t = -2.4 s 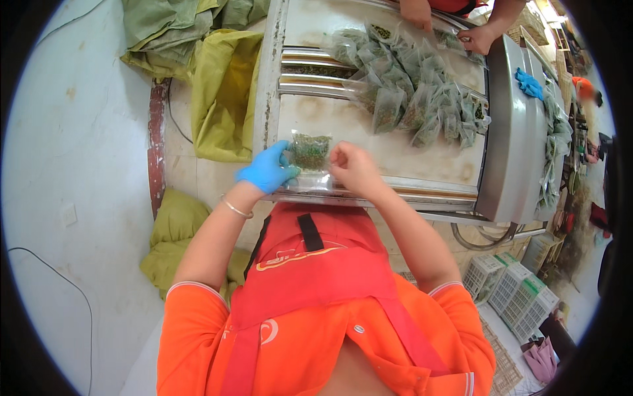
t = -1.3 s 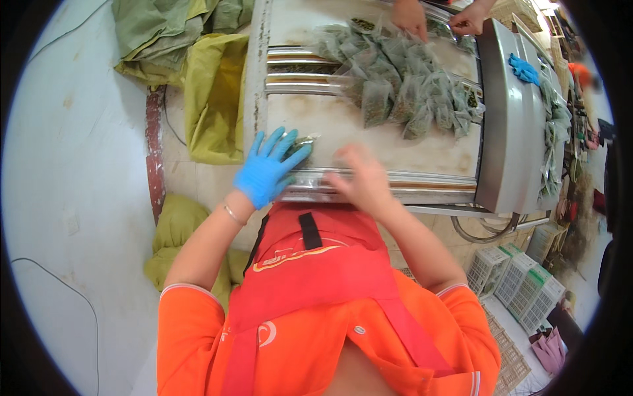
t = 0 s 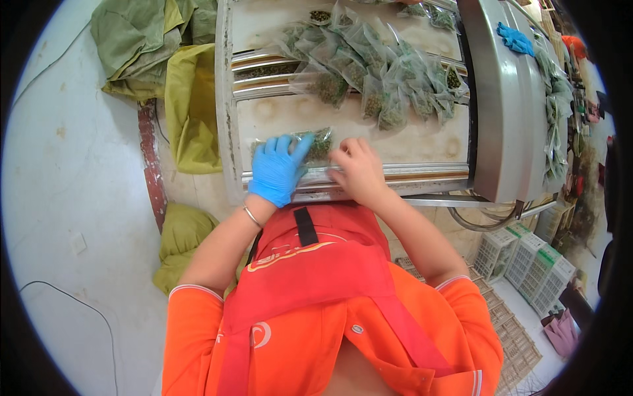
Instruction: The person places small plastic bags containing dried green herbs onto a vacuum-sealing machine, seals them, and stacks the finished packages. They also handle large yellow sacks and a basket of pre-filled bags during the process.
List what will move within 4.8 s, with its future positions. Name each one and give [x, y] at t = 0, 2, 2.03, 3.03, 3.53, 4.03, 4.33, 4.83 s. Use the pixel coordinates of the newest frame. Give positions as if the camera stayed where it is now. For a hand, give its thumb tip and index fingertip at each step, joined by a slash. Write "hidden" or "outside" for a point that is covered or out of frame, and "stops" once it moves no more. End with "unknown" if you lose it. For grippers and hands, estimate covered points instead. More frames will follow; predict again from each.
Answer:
small clear bag of green herbs: hidden hidden hidden [446, 124] [404, 168] [394, 148] [396, 145] [397, 150]
left hand: [301, 168]/[307, 133] [343, 157]/[361, 138] [342, 157]/[365, 140] [380, 168]/[378, 167] [398, 168]/[388, 162] [379, 161]/[395, 134] [379, 158]/[406, 143] [375, 166]/[402, 148]
right hand: [334, 171]/[338, 157] [374, 170]/[377, 155] [373, 174]/[376, 159] [442, 140]/[444, 136] [415, 179]/[419, 172] [406, 161]/[411, 151] [402, 183]/[406, 171] [415, 171]/[418, 158]

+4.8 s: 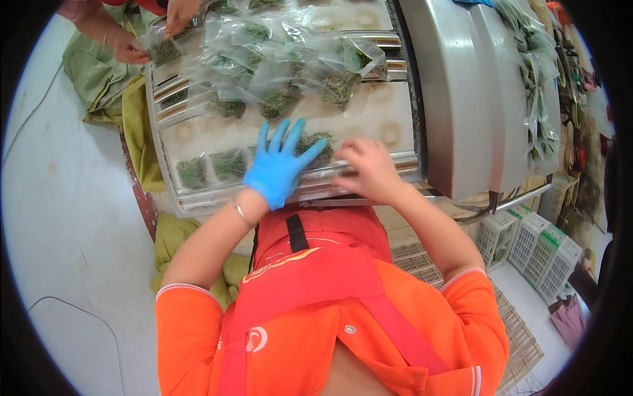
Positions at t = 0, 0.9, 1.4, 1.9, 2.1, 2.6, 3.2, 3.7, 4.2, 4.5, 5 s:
small clear bag of green herbs: [315, 149] hidden hidden hidden [302, 154] stops
small clear bag of green herbs: [336, 85] [357, 134] [349, 141] [351, 142] [343, 153] stops
small clear bag of green herbs: [362, 59] [362, 59] [362, 59] [362, 59] [362, 59] [374, 121] [378, 120] [391, 137] [391, 131] [390, 134] [387, 134]
left hand: [297, 168]/[322, 146] [351, 142]/[339, 126] [337, 156]/[350, 131] [334, 165]/[361, 137] [340, 191]/[354, 179] [357, 101]/[363, 117] [360, 128]/[355, 115] [377, 155]/[379, 125] [370, 151]/[399, 132] [374, 166]/[396, 136] [285, 159]/[262, 136]
right hand: [340, 169]/[341, 155] [374, 141]/[380, 135] [370, 167]/[369, 152] [372, 175]/[374, 168] [377, 112]/[384, 97] [397, 122]/[397, 111] [387, 140]/[397, 134] [409, 149]/[408, 142] [402, 166]/[399, 160] [399, 172]/[399, 168] [278, 132]/[273, 120]

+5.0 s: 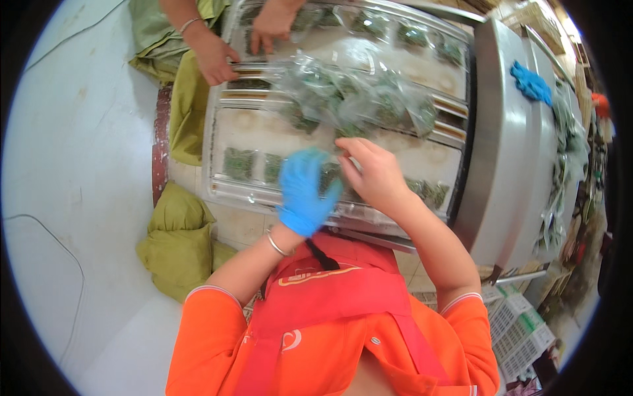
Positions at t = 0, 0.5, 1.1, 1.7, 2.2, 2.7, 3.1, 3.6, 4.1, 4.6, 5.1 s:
small clear bag of green herbs: [302, 114] [274, 100] [223, 121] [250, 125] [257, 129] [244, 128] [234, 126] stops
small clear bag of green herbs: hidden hidden hidden hidden hidden hidden [321, 105] [275, 113] [278, 138] [285, 137] [290, 123]
left hand: [338, 184]/[325, 156] [272, 113]/[271, 107] [213, 107]/[214, 106] [247, 117]/[233, 103] [268, 138]/[255, 112] [274, 126]/[259, 94] [295, 119]/[278, 98] [270, 110]/[269, 105] [266, 122]/[262, 115] [291, 161]/[292, 120] [292, 142]/[296, 111]
right hand: [346, 159]/[345, 146] [307, 112]/[312, 85] [244, 119]/[255, 115] [274, 128]/[280, 122] [287, 107]/[289, 107] [285, 122]/[280, 115] [342, 113]/[341, 99] [316, 105]/[321, 86] [308, 123]/[308, 109] [329, 115]/[325, 106] [315, 110]/[315, 98]

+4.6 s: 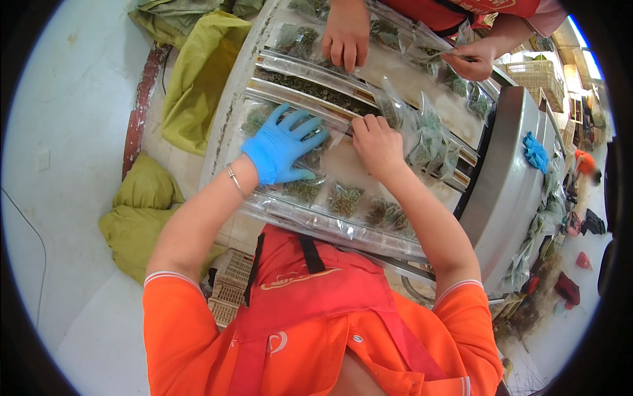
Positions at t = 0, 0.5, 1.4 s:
small clear bag of green herbs: [315, 148] [322, 133] [321, 138]
left hand: [314, 173]/[324, 131] [315, 151]/[328, 121] [305, 100]/[302, 97]
right hand: [359, 134]/[360, 125] [346, 125]/[351, 113] [419, 161]/[429, 167]

